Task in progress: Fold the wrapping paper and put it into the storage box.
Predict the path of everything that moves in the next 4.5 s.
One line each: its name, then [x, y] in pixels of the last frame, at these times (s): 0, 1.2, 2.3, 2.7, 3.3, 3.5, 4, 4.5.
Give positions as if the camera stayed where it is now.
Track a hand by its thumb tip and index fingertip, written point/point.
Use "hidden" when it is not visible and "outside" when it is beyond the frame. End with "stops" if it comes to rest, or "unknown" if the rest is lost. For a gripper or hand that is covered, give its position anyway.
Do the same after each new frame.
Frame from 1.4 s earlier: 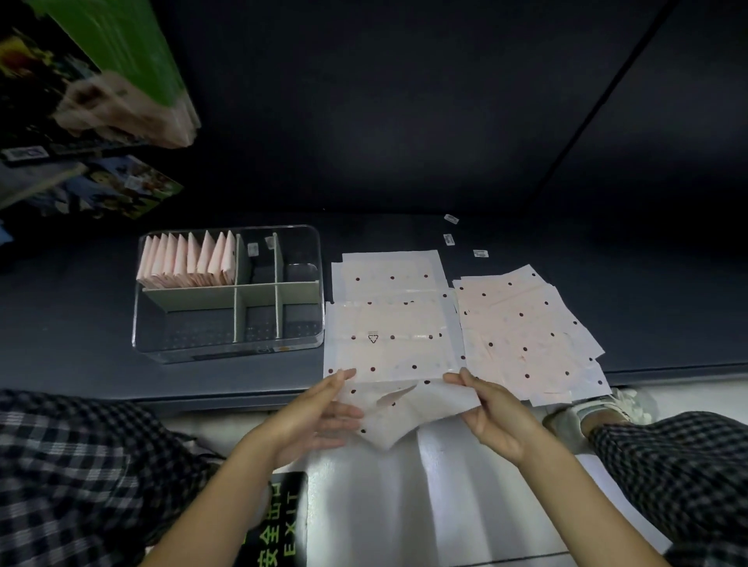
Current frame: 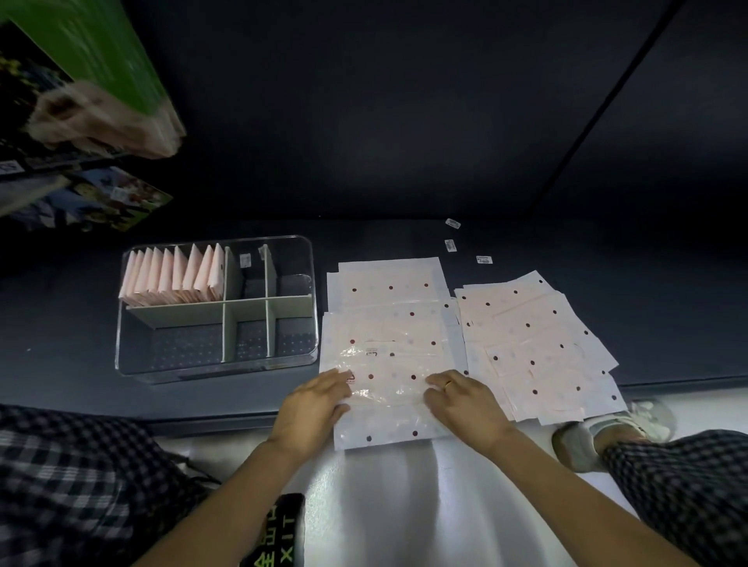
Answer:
pink dotted wrapping sheet: [389, 365] [392, 368] [397, 365] [391, 368] [377, 387] [377, 387] [332, 335] [278, 258]
left hand: [349, 400]/[352, 387] [395, 424]/[399, 376] [372, 363]/[375, 364] [360, 360]/[367, 362] [336, 327]/[357, 332] [351, 338]/[366, 348] [322, 350]/[323, 336] [222, 282]/[227, 261]
right hand: [458, 425]/[441, 411] [394, 364]/[393, 333] [391, 358]/[389, 339] [402, 364]/[390, 360] [408, 347]/[395, 349] [404, 344]/[390, 347] [355, 319]/[353, 329] [289, 263]/[287, 258]

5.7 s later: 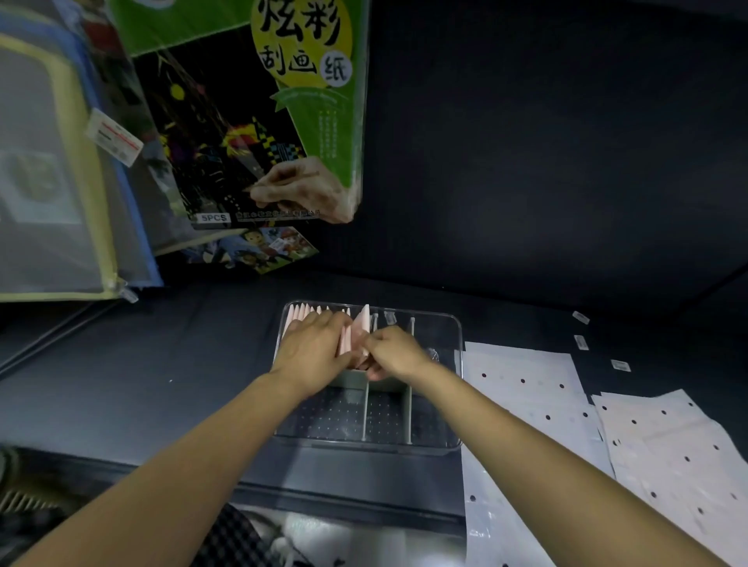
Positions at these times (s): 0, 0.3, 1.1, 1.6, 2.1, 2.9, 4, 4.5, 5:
pink dotted wrapping sheet: [532, 433] [532, 433] [532, 433] [538, 463] [575, 498] [536, 463] [535, 461] [525, 500] [520, 513]
left hand: [360, 347]/[351, 319] [359, 355]/[357, 312] [519, 498]/[517, 483] outside/[516, 509] [558, 551]/[566, 565] outside/[537, 522] [513, 535]/[497, 479] [507, 537]/[505, 497] [474, 510]/[461, 469]
right hand: [356, 329]/[361, 359] [347, 330]/[360, 362] [627, 541]/[631, 545] [633, 566]/[637, 558] outside [605, 432]/[605, 416] [563, 538]/[568, 531] [582, 534]/[585, 543] [546, 502]/[540, 489]

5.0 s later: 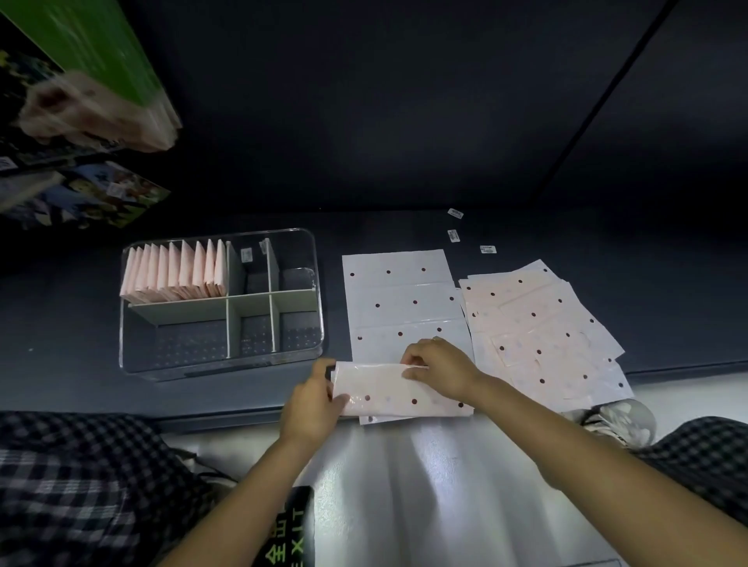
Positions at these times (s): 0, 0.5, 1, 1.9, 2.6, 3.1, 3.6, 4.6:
pink dotted wrapping sheet: [397, 389] [388, 394] [382, 398] [391, 384] [396, 418] [380, 417] [339, 408] [243, 245]
left hand: [344, 394]/[333, 365] [383, 472]/[383, 408] [371, 475]/[376, 420] [368, 366]/[383, 370] [346, 367]/[361, 366] [352, 354]/[371, 367] [353, 377]/[350, 373] [209, 302]/[218, 273]
right hand: [403, 373]/[402, 364] [390, 391]/[391, 361] [383, 388]/[387, 379] [403, 355]/[396, 366] [418, 367]/[410, 363] [421, 360]/[412, 371] [364, 384]/[373, 402] [247, 248]/[255, 243]

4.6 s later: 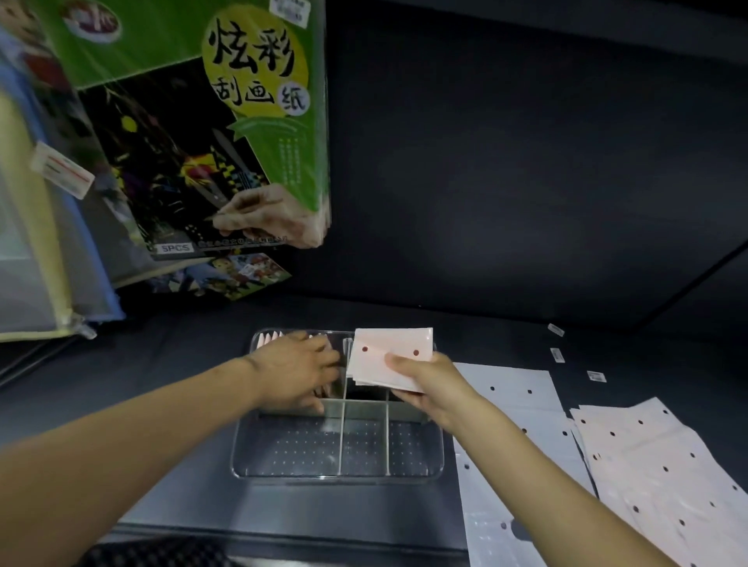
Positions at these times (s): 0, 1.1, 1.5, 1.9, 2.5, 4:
pink dotted wrapping sheet: [390, 358] [331, 365] hidden hidden hidden hidden
pink dotted wrapping sheet: [522, 450] [522, 450] [522, 450] [521, 473] [530, 528] [506, 491]
left hand: [332, 407]/[338, 371] [323, 389]/[336, 355] [380, 419]/[386, 389] outside/[507, 529] outside outside/[505, 540]
right hand: [384, 357]/[389, 350] [329, 368]/[343, 391] [465, 442]/[464, 426] outside outside [516, 499]/[508, 467]

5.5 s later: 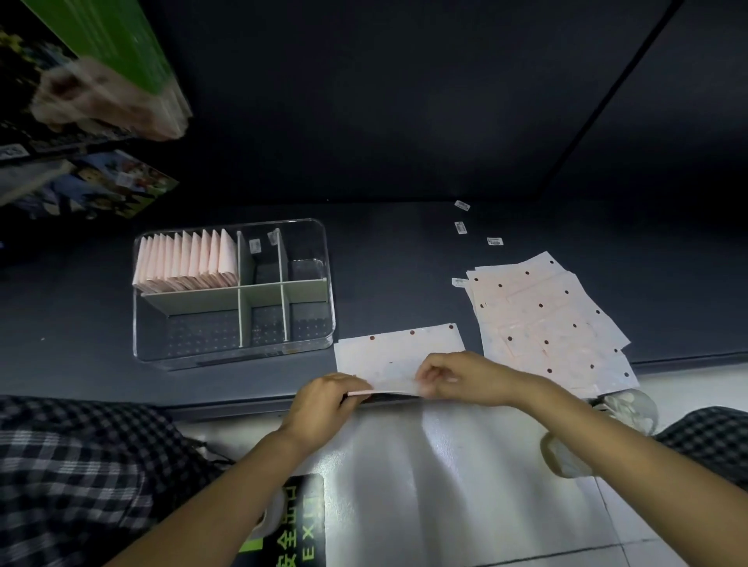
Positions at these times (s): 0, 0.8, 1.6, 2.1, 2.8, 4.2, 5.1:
pink dotted wrapping sheet: [397, 361] [386, 357] [391, 370] [404, 393] [387, 382] [338, 356] [247, 245]
left hand: [357, 389]/[373, 384] [359, 379]/[348, 345] [378, 413]/[379, 382] [389, 395]/[397, 396] [367, 369]/[381, 371] [338, 339]/[336, 336] [203, 300]/[223, 267]
right hand: [420, 393]/[419, 386] [399, 326]/[398, 333] [387, 355]/[396, 349] [409, 377]/[413, 391] [400, 372]/[390, 371] [345, 350]/[354, 364] [254, 247]/[251, 239]

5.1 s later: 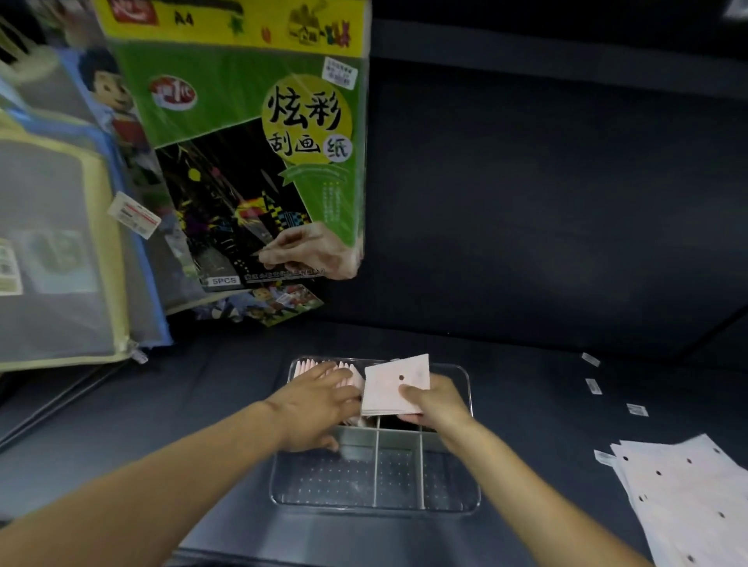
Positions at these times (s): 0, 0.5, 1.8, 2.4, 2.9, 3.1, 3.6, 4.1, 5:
pink dotted wrapping sheet: [395, 386] [373, 394] hidden hidden hidden hidden hidden hidden hidden
stack of pink dotted wrapping sheets: [687, 503] [687, 503] [705, 548] [648, 557] outside stops
pink dotted wrapping sheet: hidden hidden hidden hidden [625, 561] [623, 551] [594, 536] [588, 532] [580, 523]
left hand: [345, 440]/[366, 403] [356, 446]/[375, 394] [514, 497]/[500, 463] [518, 500]/[500, 462] outside/[594, 540] outside [557, 533]/[536, 502] outside/[589, 553] [543, 540]/[529, 517]
right hand: [402, 390]/[397, 379] [366, 366]/[385, 377] outside [618, 524]/[638, 485] outside/[659, 546] outside/[674, 563] [630, 550]/outside [623, 558]/[618, 511] [620, 529]/[623, 513]

